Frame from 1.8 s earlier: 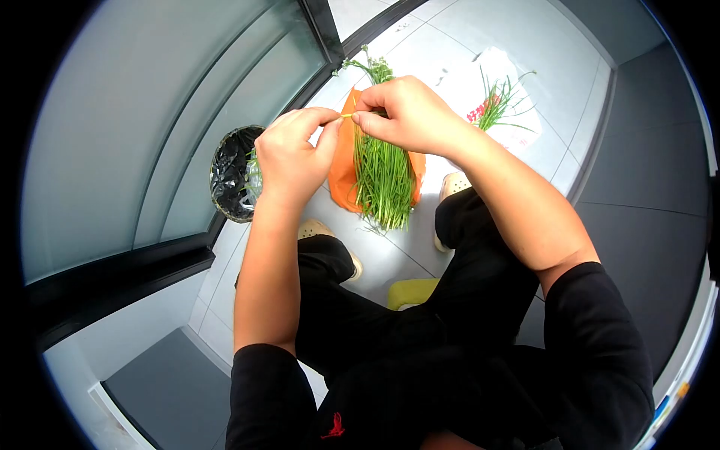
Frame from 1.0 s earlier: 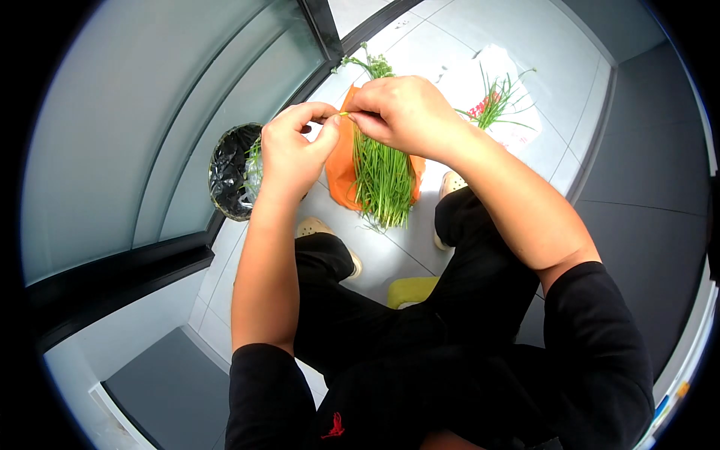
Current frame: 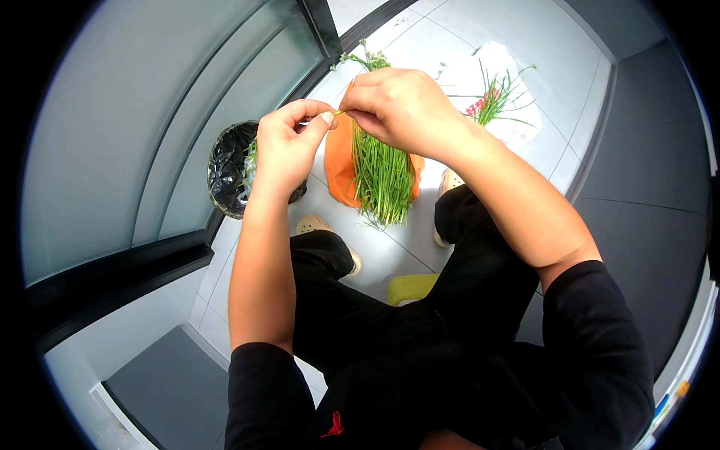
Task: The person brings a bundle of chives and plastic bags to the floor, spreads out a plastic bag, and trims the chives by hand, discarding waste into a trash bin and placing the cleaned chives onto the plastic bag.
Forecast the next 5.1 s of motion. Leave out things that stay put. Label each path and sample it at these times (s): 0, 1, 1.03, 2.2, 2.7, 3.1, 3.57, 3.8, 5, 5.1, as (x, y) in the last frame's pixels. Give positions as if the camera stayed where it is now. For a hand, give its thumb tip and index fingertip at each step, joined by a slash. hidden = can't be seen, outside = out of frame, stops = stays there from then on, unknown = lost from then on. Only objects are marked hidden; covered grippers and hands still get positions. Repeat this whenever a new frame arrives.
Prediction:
thin chive stalk: (340, 111) (357, 108) (363, 104) (481, 93) hidden hidden hidden hidden hidden hidden
small bunch of chives: hidden hidden hidden hidden hidden hidden hidden (385, 139) (299, 65) (302, 64)
left hand: (328, 115)/(330, 112) (336, 110)/(336, 104) (352, 111)/(353, 106) (378, 162)/(369, 160) (377, 156)/(375, 161) (371, 148)/(372, 152) (357, 154)/(353, 159) (393, 165)/(380, 142) (325, 67)/(345, 72) (333, 66)/(353, 72)
right hand: (362, 111)/(356, 106) (376, 102)/(368, 96) (379, 101)/(370, 96) (469, 112)/(468, 107) (443, 104)/(442, 101) (397, 185)/(419, 188) (395, 157)/(402, 169) (403, 137)/(411, 140) (358, 121)/(358, 118) (353, 109)/(358, 113)

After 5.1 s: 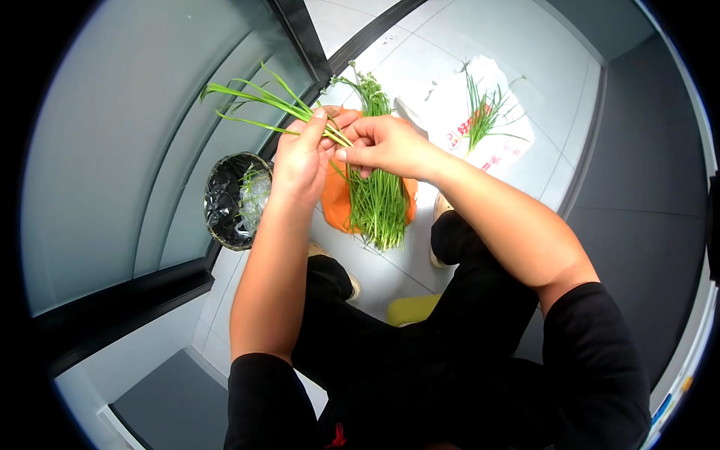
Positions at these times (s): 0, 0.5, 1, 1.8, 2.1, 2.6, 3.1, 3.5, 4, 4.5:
small bunch of chives: (287, 108) (281, 116) (280, 118) (268, 121) (278, 119) (282, 123) (262, 118) (258, 113) (362, 94) (496, 69)
left hand: (319, 109)/(339, 112) (306, 110)/(323, 110) (298, 110)/(319, 108) (292, 110)/(312, 108) (305, 113)/(324, 111) (306, 116)/(323, 116) (298, 111)/(315, 111) (291, 110)/(308, 111) (372, 134)/(378, 152) (465, 106)/(468, 112)
right hand: (340, 154)/(346, 156) (345, 151)/(360, 163) (336, 152)/(336, 156) (336, 161)/(347, 165) (335, 148)/(334, 145) (348, 151)/(343, 144) (338, 147)/(342, 159) (338, 155)/(351, 164) (359, 120)/(356, 131) (477, 74)/(478, 85)

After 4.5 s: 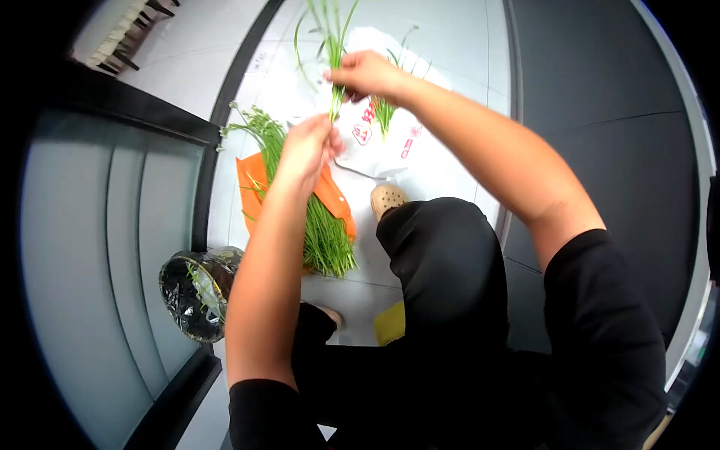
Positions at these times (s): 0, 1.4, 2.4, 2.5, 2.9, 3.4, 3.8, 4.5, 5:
small bunch of chives: (335, 58) (360, 111) hidden hidden hidden hidden hidden hidden hidden
small bunch of chives: hidden hidden (196, 201) (195, 197) (200, 180) (212, 184) (211, 186) (190, 206) (184, 222)
left hand: (328, 118)/(336, 121) (317, 261)/(314, 262) (224, 275)/(237, 280) (217, 271)/(232, 279) (204, 255)/(218, 271) (154, 286)/(159, 293) (174, 292)/(166, 287) (194, 270)/(195, 267) (182, 271)/(200, 274)
right hand: (321, 75)/(333, 84) (317, 236)/(327, 233) (192, 254)/(210, 256) (187, 241)/(204, 245) (184, 220)/(197, 226) (193, 212)/(208, 219) (196, 218)/(214, 224) (177, 256)/(194, 260) (175, 270)/(190, 271)

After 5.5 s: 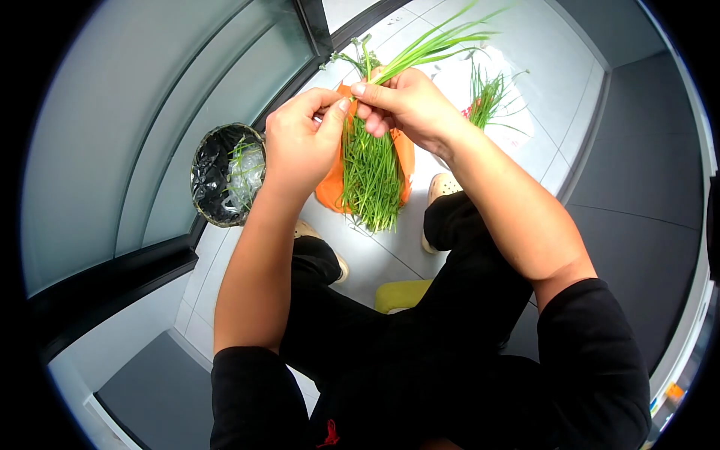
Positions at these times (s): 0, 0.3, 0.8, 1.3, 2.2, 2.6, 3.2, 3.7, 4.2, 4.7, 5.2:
small bunch of chives: (407, 58) (403, 62) (404, 62) (407, 62) (398, 58) (378, 76) (334, 91) (374, 46) (388, 55) (333, 64) (284, 78)
left hand: (344, 102)/(341, 104) (339, 95)/(346, 102) (346, 101)/(346, 99) (329, 92)/(348, 98) (336, 93)/(346, 97) (230, 132)/(225, 129) (339, 91)/(352, 90) (342, 96)/(341, 115) (340, 105)/(333, 120) (321, 114)/(320, 109) (294, 89)/(305, 80)
right hand: (357, 88)/(359, 104) (360, 91)/(355, 96) (364, 79)/(361, 88) (370, 77)/(356, 85) (369, 72)/(361, 90) (340, 112)/(348, 135) (332, 192)/(352, 194) (393, 66)/(391, 57) (385, 88)/(383, 82) (253, 86)/(237, 76) (299, 92)/(299, 79)

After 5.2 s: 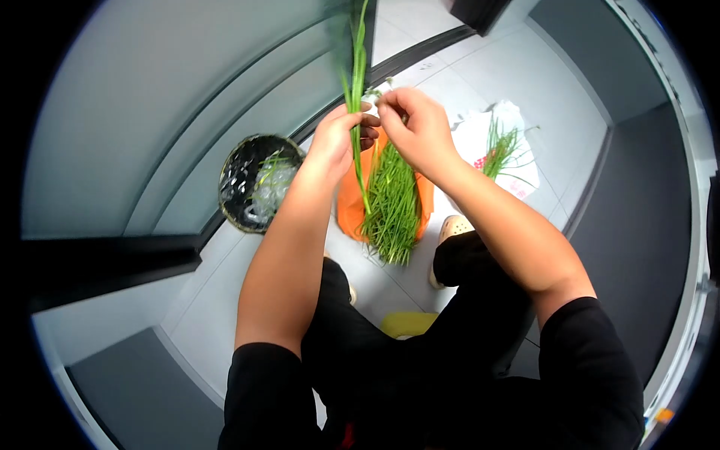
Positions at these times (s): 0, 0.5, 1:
small bunch of chives: (356, 101) (441, 107) (507, 140)
left hand: (364, 114)/(373, 108) (446, 116)/(451, 115) (501, 153)/(490, 151)
right hand: (377, 117)/(377, 106) (442, 135)/(441, 140) (497, 151)/(496, 154)

